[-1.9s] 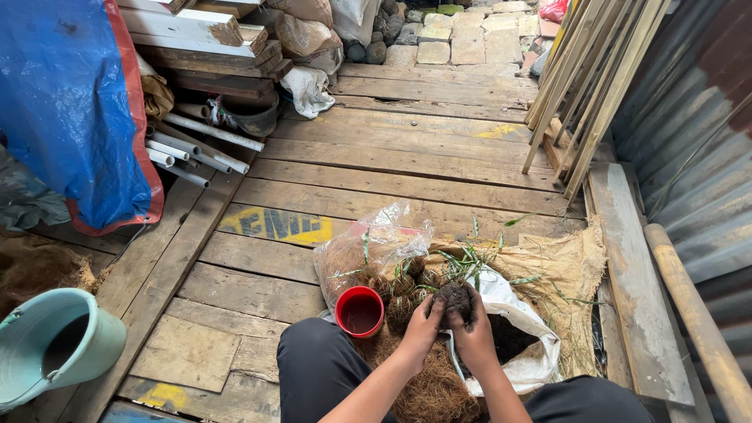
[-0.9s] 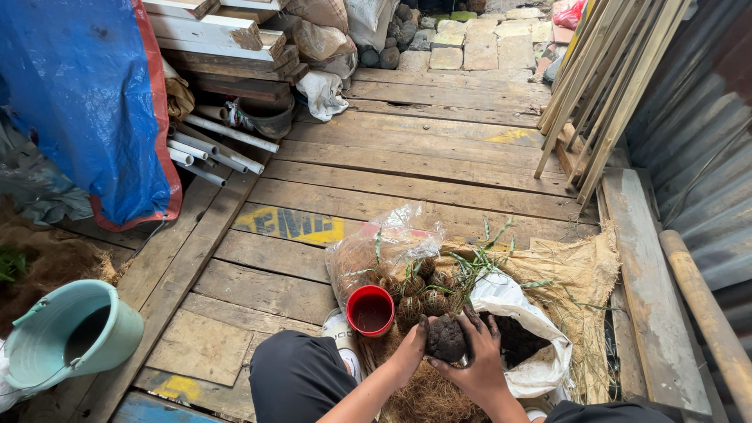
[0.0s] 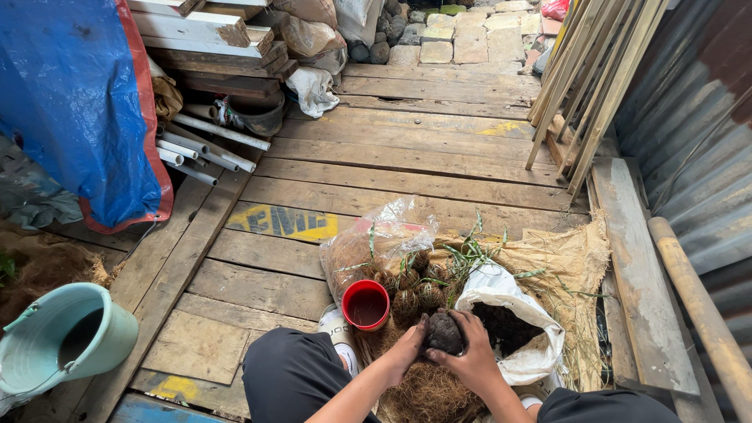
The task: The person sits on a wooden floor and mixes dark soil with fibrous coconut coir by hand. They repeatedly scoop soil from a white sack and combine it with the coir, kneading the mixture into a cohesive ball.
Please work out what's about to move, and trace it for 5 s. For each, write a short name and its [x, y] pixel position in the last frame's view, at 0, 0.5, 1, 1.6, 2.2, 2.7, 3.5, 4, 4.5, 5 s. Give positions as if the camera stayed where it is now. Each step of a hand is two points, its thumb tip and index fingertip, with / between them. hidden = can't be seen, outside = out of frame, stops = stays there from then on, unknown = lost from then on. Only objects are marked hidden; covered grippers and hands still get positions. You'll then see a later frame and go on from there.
dark soil ball with plant stem: [444, 334] [440, 322] [472, 335] [457, 328] [442, 294] [440, 291] [451, 321] [447, 345] [442, 334] [419, 347]
left hand: [423, 315]/[440, 330] [417, 311]/[435, 316] [457, 359]/[453, 321] [451, 324]/[444, 309] [422, 278]/[438, 277] [422, 273]/[434, 275] [425, 306]/[439, 290] [428, 331]/[442, 318] [428, 319]/[433, 316] [405, 322]/[414, 327]
right hand: [427, 354]/[452, 312] [436, 339]/[456, 303] [505, 319]/[477, 311] [491, 317]/[466, 308] [462, 309]/[459, 280] [458, 294]/[455, 277] [480, 303]/[460, 291] [454, 323]/[440, 322] [469, 325]/[455, 317] [446, 343]/[444, 332]

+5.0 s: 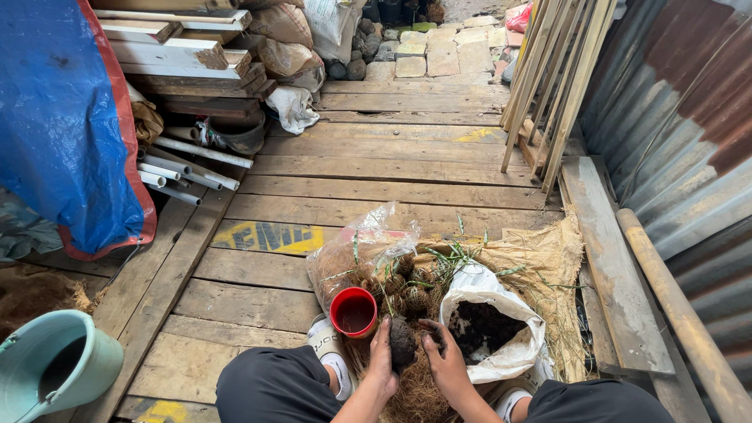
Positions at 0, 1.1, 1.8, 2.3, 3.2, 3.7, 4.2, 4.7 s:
dark soil ball with plant stem: [401, 342] [409, 339] [398, 341] [402, 342] [411, 342] [403, 335] [419, 338] [416, 351]
left hand: [386, 318]/[396, 323] [385, 322]/[404, 321] [383, 323]/[393, 324] [387, 322]/[397, 325] [395, 319]/[405, 326] [389, 315]/[393, 316] [403, 319]/[412, 318] [384, 326]/[399, 328]
right hand: [424, 335]/[424, 325] [425, 335]/[424, 325] [412, 338]/[415, 328] [416, 341]/[419, 329] [430, 342]/[431, 337] [424, 343]/[419, 329] [459, 331]/[440, 325] [436, 347]/[432, 337]

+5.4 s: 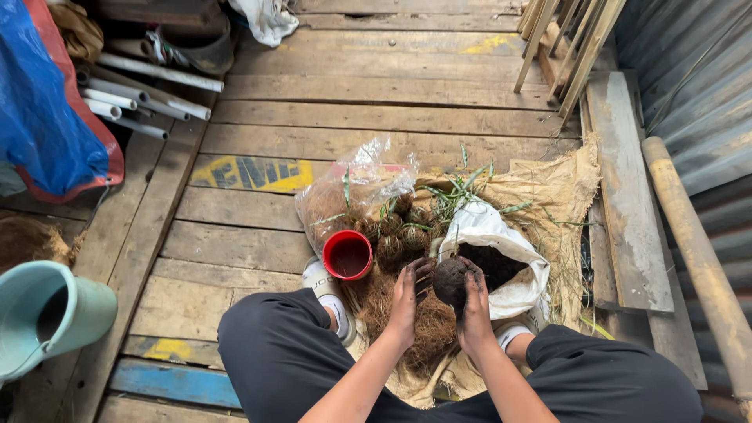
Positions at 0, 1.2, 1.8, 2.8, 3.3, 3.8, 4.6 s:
dark soil ball with plant stem: [451, 281] [448, 285] [427, 299] [433, 291] [429, 292] [428, 284] [427, 281]
left hand: [408, 269]/[405, 266] [419, 275]/[423, 269] [406, 280]/[429, 285] [417, 274]/[431, 266] [418, 271]/[442, 278] [413, 265]/[442, 273] [419, 264]/[429, 270]
right hand: [472, 277]/[468, 263] [446, 286]/[457, 266] [447, 296]/[443, 275] [511, 271]/[495, 272] [476, 285]/[482, 288] [456, 297]/[487, 278] [476, 274]/[473, 284]

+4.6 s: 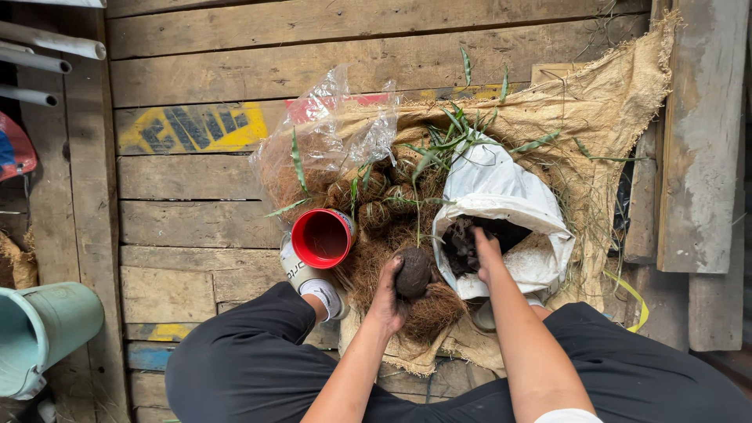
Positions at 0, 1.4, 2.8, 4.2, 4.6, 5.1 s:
dark soil ball with plant stem: [411, 274] [417, 270] [486, 282] [453, 294] [450, 299] [422, 292]
left hand: [399, 258]/[413, 254] [406, 266]/[404, 247] [503, 327]/[473, 268] [431, 293]/[435, 253] [445, 299]/[427, 248] [391, 318]/[404, 249]
right hand: [474, 227]/[470, 234] [482, 243]/[482, 232] [520, 263]/[493, 249] [482, 278]/[449, 257] [475, 276]/[448, 254] [454, 277]/[445, 248]

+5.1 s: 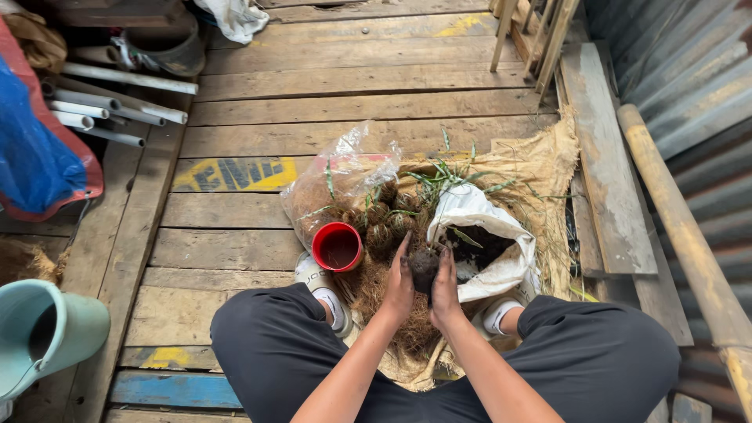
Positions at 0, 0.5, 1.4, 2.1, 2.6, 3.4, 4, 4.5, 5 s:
dark soil ball with plant stem: [423, 266] [428, 271] [422, 261] [426, 258] [422, 255] [433, 263] [413, 280] [419, 279] [424, 289]
left hand: [402, 263]/[409, 234] [430, 279]/[402, 241] [410, 264]/[409, 237] [435, 287]/[402, 234] [428, 273]/[400, 238] [432, 273]/[412, 243] [389, 255]/[427, 265] [412, 264]/[423, 262] [419, 266]/[428, 269]
right hand: [447, 253]/[439, 242] [452, 253]/[435, 251] [426, 248]/[427, 241] [430, 244]/[424, 239] [426, 244]/[423, 235] [448, 242]/[434, 242] [422, 253]/[422, 243] [430, 247]/[425, 242] [431, 246]/[428, 245]

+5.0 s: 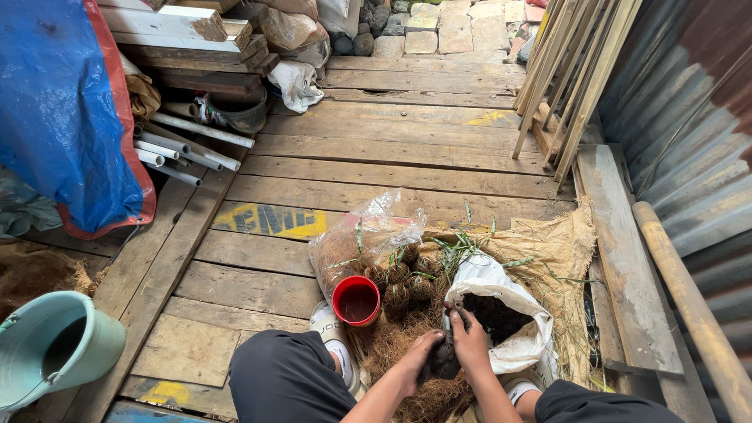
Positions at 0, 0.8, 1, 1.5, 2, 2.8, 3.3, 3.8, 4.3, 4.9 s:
dark soil ball with plant stem: [443, 357] [430, 326] [433, 327] [427, 330] [431, 326] [416, 332] [406, 320] [409, 319] [407, 325] [410, 326]
left hand: [441, 332]/[449, 337] [420, 319]/[420, 316] [421, 318]/[420, 314] [420, 318]/[421, 313] [413, 317]/[420, 313] [402, 311]/[414, 311] [385, 308]/[402, 303] [387, 305]/[404, 297] [388, 304]/[405, 302] [407, 313]/[408, 306]
right hand: [454, 313]/[451, 312] [429, 325]/[443, 314] [430, 326]/[444, 313] [435, 324]/[439, 316] [422, 334]/[438, 310] [434, 326]/[439, 308] [414, 351]/[426, 312] [419, 344]/[428, 310] [416, 353]/[416, 318] [422, 349]/[420, 317]

